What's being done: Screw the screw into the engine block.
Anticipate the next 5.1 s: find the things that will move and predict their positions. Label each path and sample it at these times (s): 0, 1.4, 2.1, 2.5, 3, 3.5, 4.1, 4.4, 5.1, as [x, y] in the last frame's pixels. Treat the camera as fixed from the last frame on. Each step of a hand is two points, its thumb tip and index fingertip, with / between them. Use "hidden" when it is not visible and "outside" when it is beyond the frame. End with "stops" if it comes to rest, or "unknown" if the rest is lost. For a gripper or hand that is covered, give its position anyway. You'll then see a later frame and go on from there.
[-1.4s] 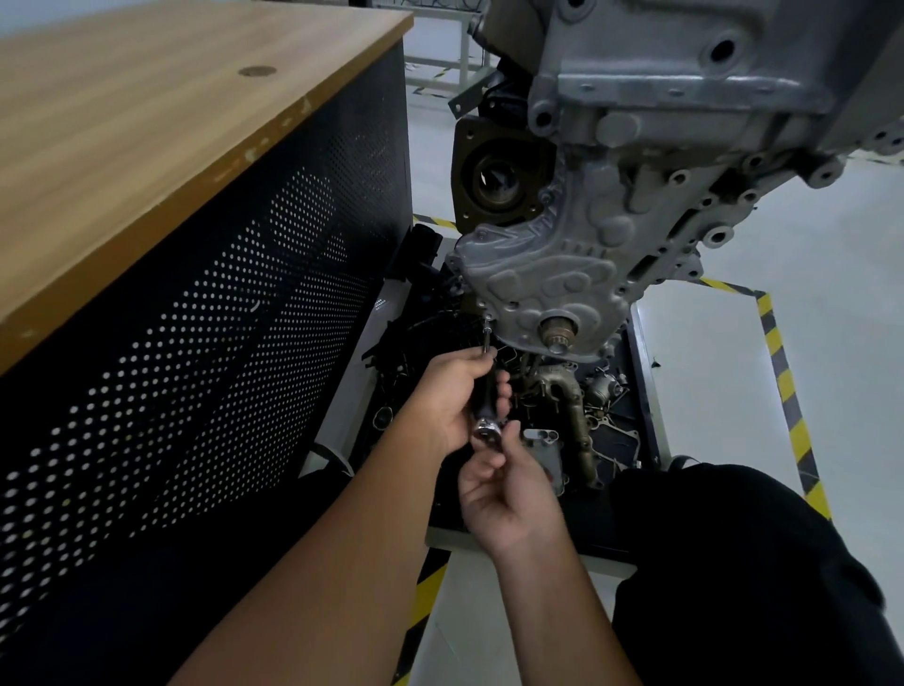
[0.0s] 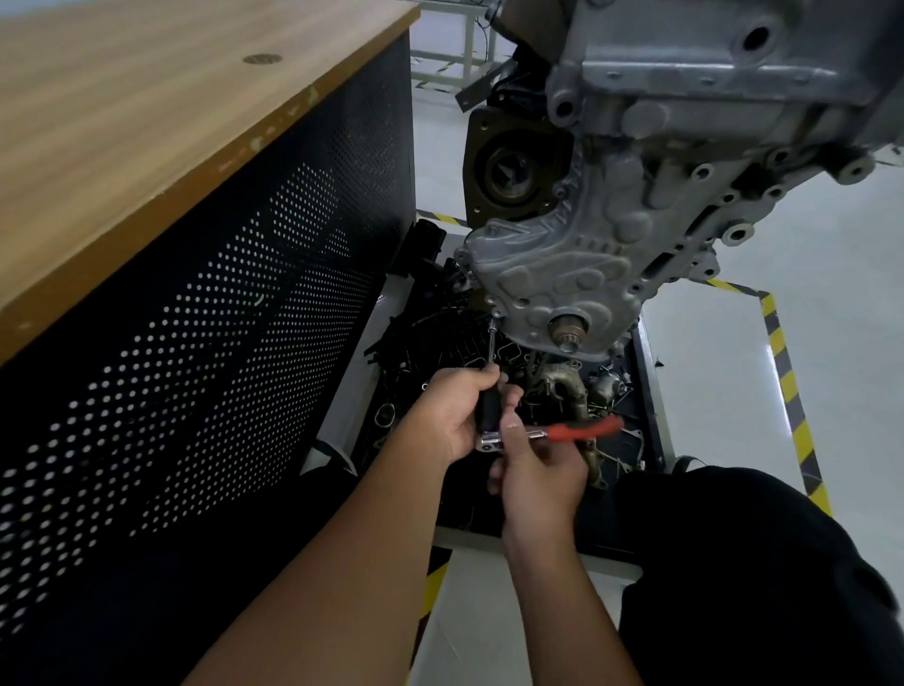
left hand: [499, 373]/[507, 385] [497, 365]/[506, 384] [498, 370]/[512, 381] [495, 371]/[509, 376] [495, 364]/[507, 371] [499, 361]/[513, 364] [495, 370]/[508, 349] [488, 362]/[503, 361] [491, 365]/[508, 379]

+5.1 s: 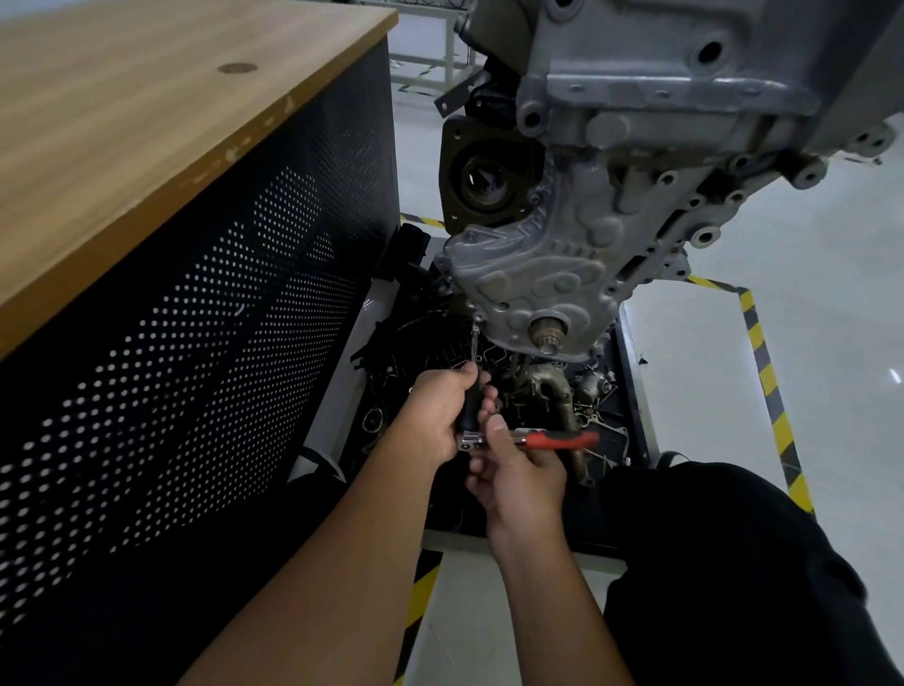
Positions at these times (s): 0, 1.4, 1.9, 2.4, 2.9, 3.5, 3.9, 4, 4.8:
left hand: [474, 368]/[490, 382] [476, 361]/[479, 382] [461, 354]/[488, 369] [477, 364]/[479, 385] [468, 355]/[483, 372] [488, 351]/[487, 384] [485, 367]/[485, 387] [477, 368]/[481, 389] [494, 358]/[495, 385]
right hand: [492, 417]/[484, 427] [459, 461]/[487, 486] [503, 427]/[526, 433] [461, 469]/[491, 484] [483, 452]/[509, 457] [490, 462]/[520, 472] [491, 456]/[520, 453] [492, 445]/[520, 454] [508, 388]/[530, 407]

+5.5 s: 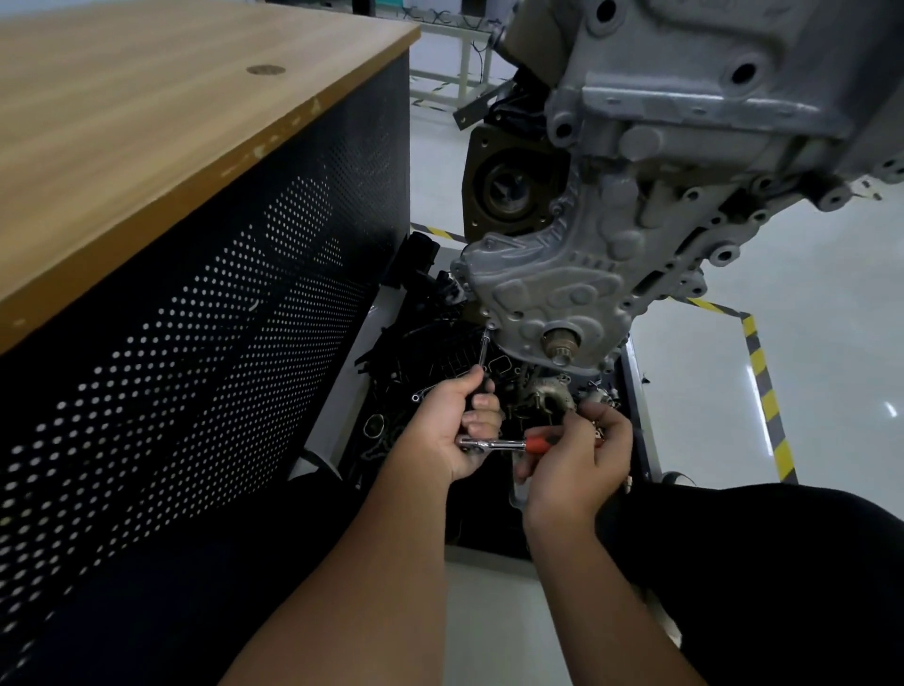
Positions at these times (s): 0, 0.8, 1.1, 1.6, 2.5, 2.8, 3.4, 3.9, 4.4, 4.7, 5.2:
red-handled ratchet with black extension driver: [475, 441] [484, 447] [487, 443] [484, 445] [481, 458] [478, 451] [479, 501] [475, 522] [316, 510] [113, 541] [5, 431]
left hand: [485, 371]/[490, 390] [497, 372]/[509, 397] [488, 362]/[501, 372] [485, 363]/[495, 372] [491, 366]/[497, 349] [493, 367]/[484, 333] [464, 353]/[479, 365] [428, 309]/[453, 334] [240, 191]/[309, 214] [4, 54]/[20, 58] outside
right hand: [573, 425]/[578, 412] [537, 393]/[536, 413] [489, 417]/[482, 429] [485, 419]/[481, 423] [613, 406]/[595, 424] [597, 414]/[585, 431] [569, 424]/[567, 448] [482, 525]/[514, 500] [383, 552]/[421, 538] outside/[209, 545] outside/[40, 483]

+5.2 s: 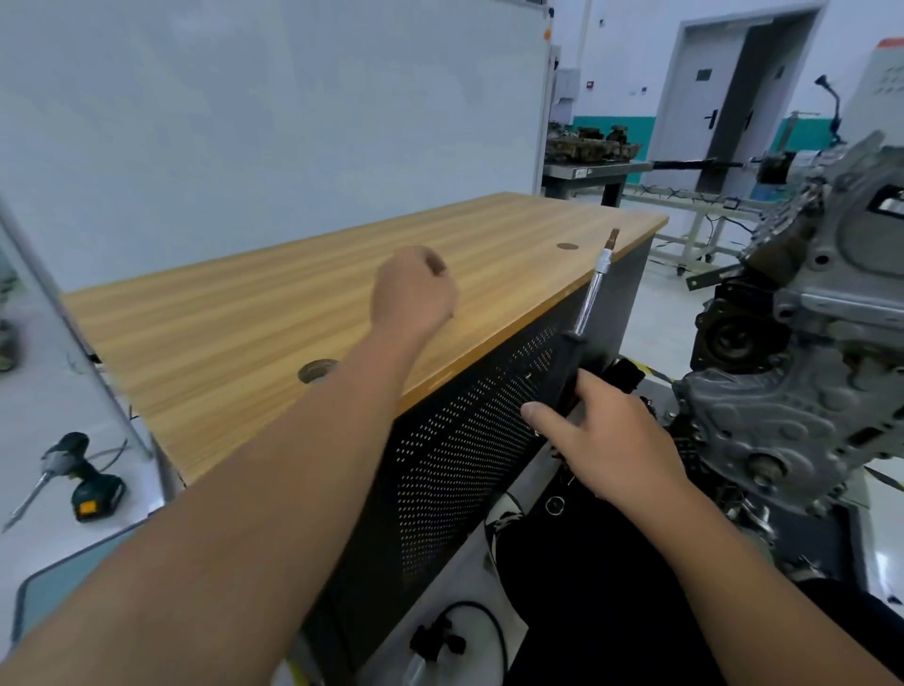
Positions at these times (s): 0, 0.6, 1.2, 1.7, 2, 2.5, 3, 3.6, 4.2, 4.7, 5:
red-handled ratchet with black extension driver: [562, 375] [553, 390] [552, 407] [578, 423] [648, 442] [834, 495] outside outside outside outside outside
small metal screw: hidden hidden hidden hidden [540, 308] [744, 396] [805, 450] [885, 473] outside outside hidden
left hand: [438, 272]/[446, 263] [389, 297]/[396, 303] [404, 313]/[404, 316] [393, 296]/[397, 299] [548, 310]/[566, 315] [737, 399]/[745, 391] [804, 446]/[809, 450] [891, 471]/[881, 465] outside outside outside
right hand: [528, 400]/[540, 399] [517, 420]/[522, 409] [518, 435]/[520, 425] [539, 452]/[535, 437] [619, 480]/[626, 497] [798, 503]/[865, 566] outside outside outside outside outside

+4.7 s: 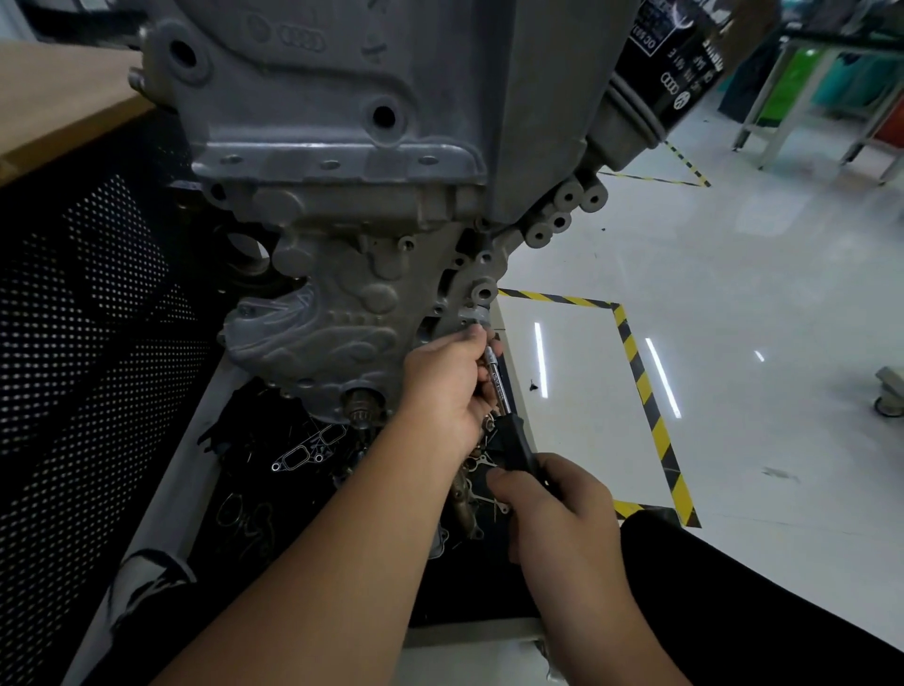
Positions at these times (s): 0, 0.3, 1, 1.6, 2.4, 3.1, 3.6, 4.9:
red-handled ratchet with black extension driver: [516, 446] [511, 444] [503, 440] [514, 439] [514, 442] [517, 440] [522, 435] [519, 406]
small metal screw: [482, 331] hidden hidden hidden hidden [490, 305] [490, 304] [486, 294]
left hand: [486, 337]/[499, 337] [487, 333]/[500, 337] [484, 332]/[495, 333] [489, 333]/[505, 342] [486, 342]/[496, 351] [486, 310]/[500, 325] [489, 309]/[502, 321] [488, 292]/[501, 310]
right hand: [487, 476]/[499, 503] [478, 473]/[488, 500] [472, 472]/[471, 489] [480, 473]/[483, 487] [487, 480]/[493, 495] [485, 480]/[477, 487] [492, 467]/[507, 497] [493, 444]/[515, 465]

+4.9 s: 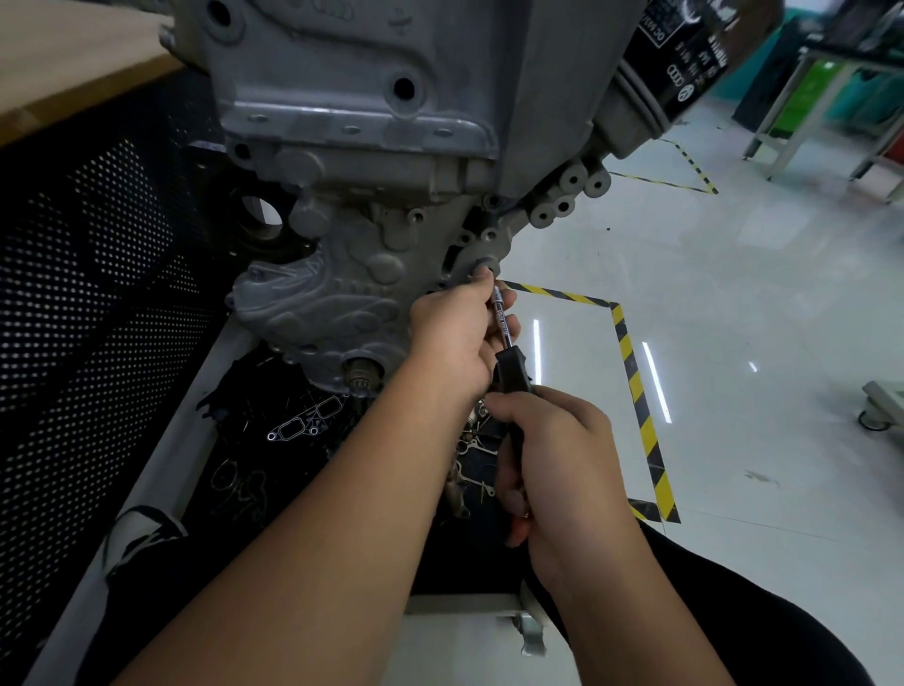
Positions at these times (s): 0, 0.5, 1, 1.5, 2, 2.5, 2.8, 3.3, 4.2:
red-handled ratchet with black extension driver: [513, 379] [518, 377] [484, 388] [495, 399] [489, 429] [514, 425] [526, 421] [535, 418] [537, 412]
left hand: [491, 272]/[502, 289] [492, 280]/[512, 290] [500, 308]/[506, 336] [500, 316]/[535, 347] [514, 363]/[519, 380] [518, 382]/[524, 391] [538, 380]/[536, 390] [530, 383]/[540, 383] [526, 379]/[544, 375]
right hand: [486, 410]/[505, 429] [506, 388]/[523, 419] [447, 437]/[452, 438] [463, 453]/[463, 456] [500, 503]/[507, 476] [488, 482]/[478, 501] [545, 473]/[549, 465] [559, 477]/[549, 459] [516, 468]/[506, 495]

